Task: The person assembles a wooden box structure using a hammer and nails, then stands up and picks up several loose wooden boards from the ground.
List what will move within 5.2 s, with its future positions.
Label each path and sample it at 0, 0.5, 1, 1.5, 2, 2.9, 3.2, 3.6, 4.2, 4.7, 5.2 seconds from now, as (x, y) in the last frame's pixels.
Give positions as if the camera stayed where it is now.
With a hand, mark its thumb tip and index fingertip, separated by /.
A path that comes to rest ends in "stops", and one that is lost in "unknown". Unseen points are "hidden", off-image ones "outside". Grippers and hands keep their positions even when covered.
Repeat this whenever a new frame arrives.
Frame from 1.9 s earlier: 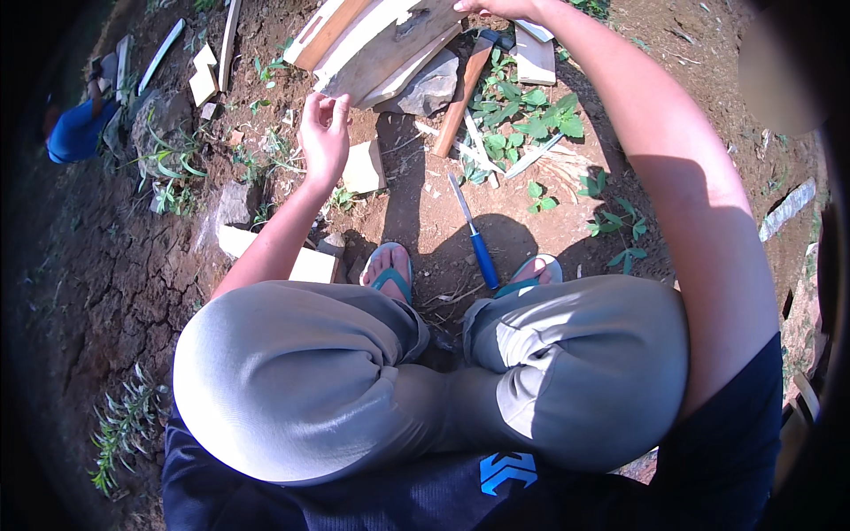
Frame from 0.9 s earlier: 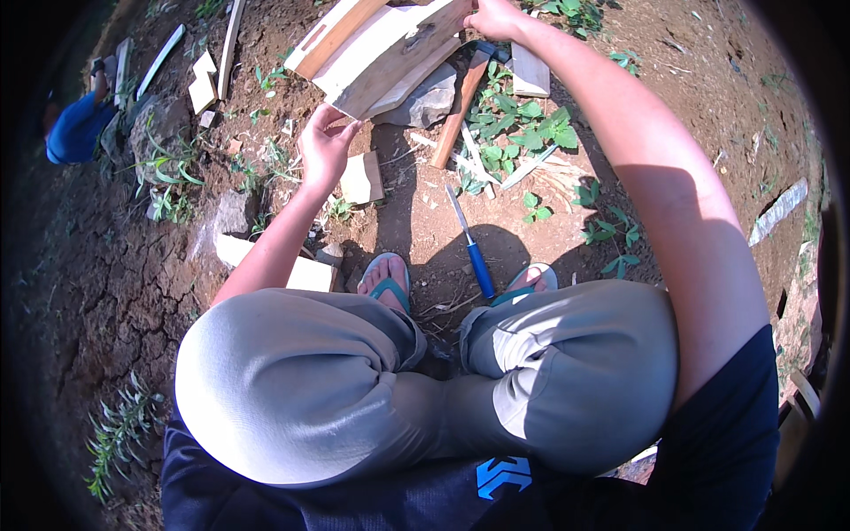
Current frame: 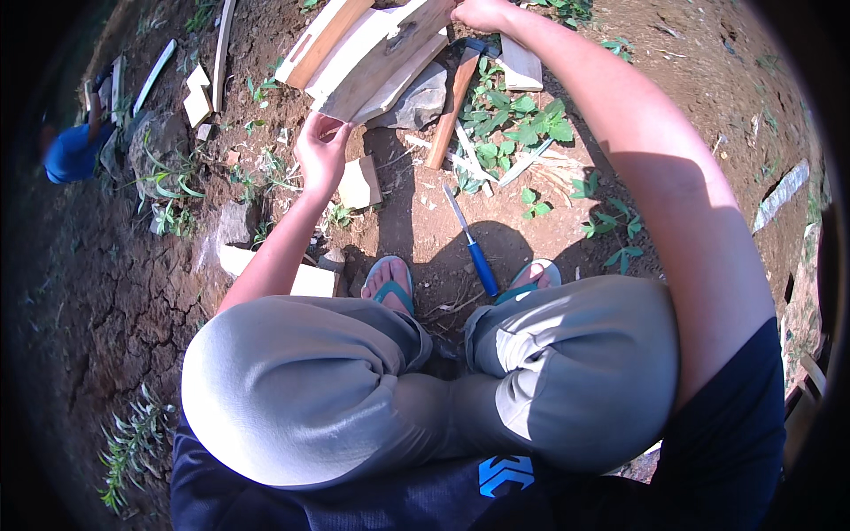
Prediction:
wooden plank with dark knot: (386, 56) (383, 56) (386, 53) (382, 52) (400, 44) (379, 50) (379, 51) (380, 50) (382, 64) (404, 70) (368, 34)
left hand: (350, 122)/(338, 115) (349, 126)/(336, 125) (352, 125)/(339, 125) (351, 122)/(338, 121) (369, 107)/(354, 116) (352, 114)/(336, 123) (351, 114)/(337, 123) (352, 114)/(337, 125) (350, 136)/(337, 137) (374, 143)/(360, 134) (310, 93)/(298, 78)
right hand: (452, 14)/outside (448, 19)/(426, 1) (453, 10)/outside (436, 9)/outside (457, 7)/outside (438, 26)/outside (441, 25)/outside (444, 27)/outside (437, 31)/outside (453, 37)/(447, 12) (429, 15)/outside

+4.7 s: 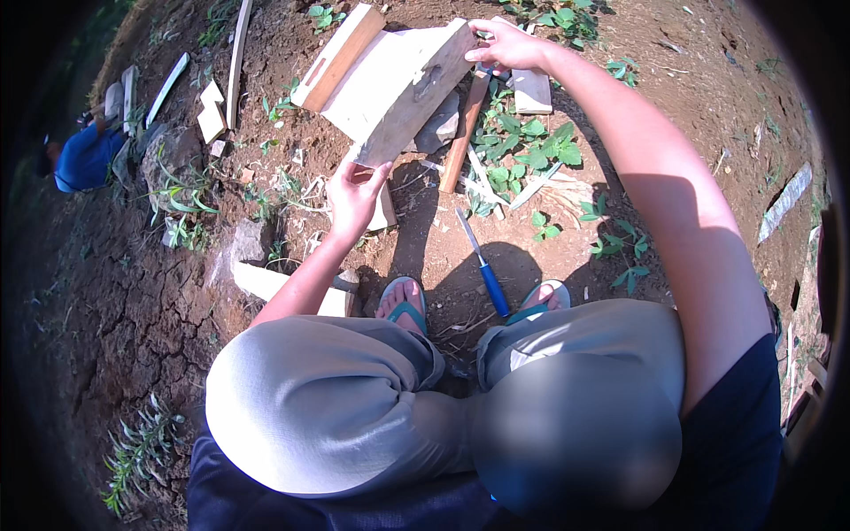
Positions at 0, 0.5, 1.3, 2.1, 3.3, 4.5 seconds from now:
wooden plank with dark knot: (418, 93) (383, 56) outside outside outside (469, 61)
partly built wooden box with slotted side: (376, 78) (376, 78) (371, 65) (351, 50) (343, 30) (388, 42)
left hand: (389, 166)/(375, 156) (327, 115)/(314, 99) (327, 87)/(310, 74) (338, 78)/(332, 51) (320, 65)/(335, 34) (301, 86)/(306, 55)
right hand: (466, 59)/(459, 33) (443, 38)/(430, 19) (501, 1)/outside outside outside (527, 103)/(512, 58)

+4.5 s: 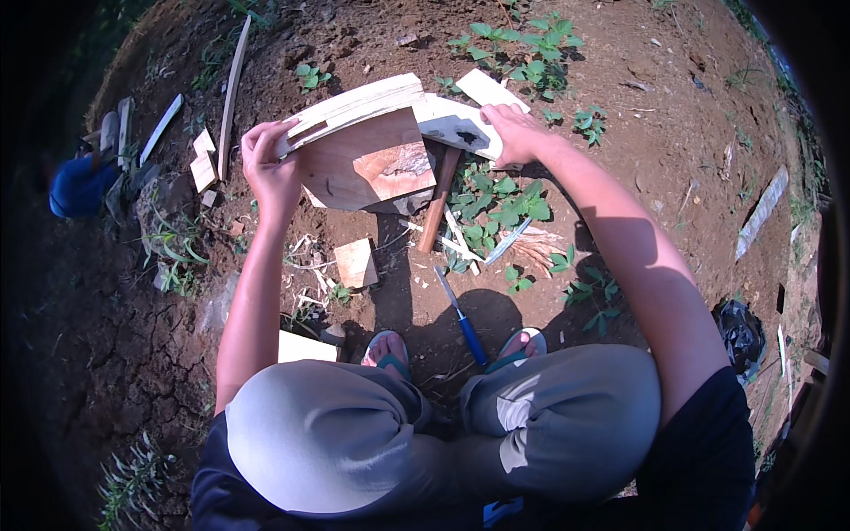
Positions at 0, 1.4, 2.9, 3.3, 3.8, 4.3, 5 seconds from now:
wooden plank with dark knot: (445, 122) (352, 102) (361, 115) (361, 119) (359, 114) (355, 106) (355, 109)
partly built wooden box with slotted side: (365, 146) (371, 162) (381, 157) (382, 158) (379, 154) stops
left hand: (290, 151)/(294, 121) (302, 153)/(305, 131) (348, 165)/(332, 142) (342, 164)/(337, 145) (340, 158)/(337, 137) (329, 150)/(335, 136) (328, 157)/(331, 136)
right hand: (499, 160)/(485, 117) (436, 115)/(397, 87) (455, 125)/(406, 61) (457, 135)/(412, 66) (454, 128)/(412, 62) (448, 118)/(401, 61) (447, 119)/(405, 59)

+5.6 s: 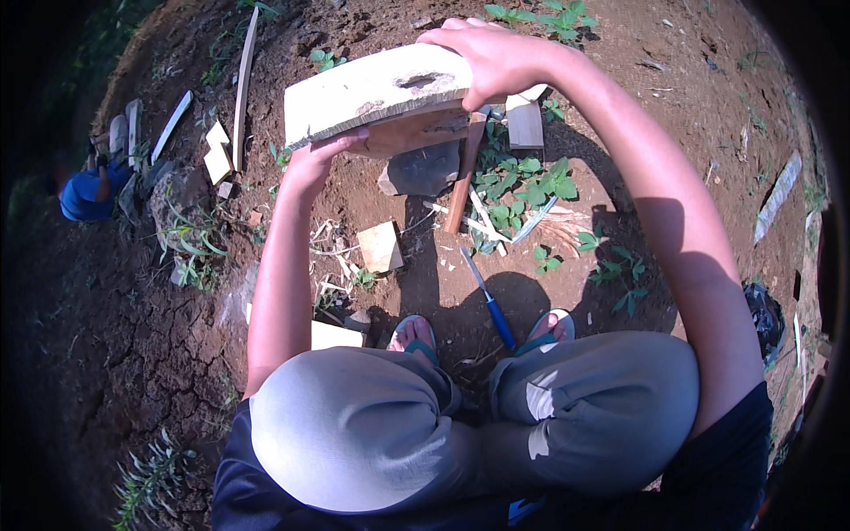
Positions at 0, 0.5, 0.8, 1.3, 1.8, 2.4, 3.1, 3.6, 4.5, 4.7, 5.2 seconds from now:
wooden plank with dark knot: (377, 88) (376, 89) (376, 90) (379, 91) (388, 83) (393, 86) (389, 90) (389, 89) (453, 82) (424, 101) (403, 119)
partly built wooden box with slotted side: (400, 130) (401, 131) (402, 131) (405, 130) (406, 133) (406, 136) (402, 140) (407, 134) (366, 127) stops
left hand: (353, 136)/(356, 119) (345, 129)/(355, 118) (344, 128)/(352, 110) (349, 127)/(359, 114) (370, 132)/(371, 114) (384, 141)/(373, 102) (384, 144)/(371, 108) (358, 135)/(356, 128) (349, 150)/(350, 161) stops
right hand: (474, 95)/(423, 37) (485, 103)/(429, 40) (488, 102)/(431, 38) (488, 103)/(429, 39) (490, 92)/(432, 35) (492, 98)/(437, 37) (489, 102)/(434, 40) (480, 96)/(430, 36) (480, 116)/(473, 114) (455, 134)/(443, 129) (437, 135)/(422, 118)

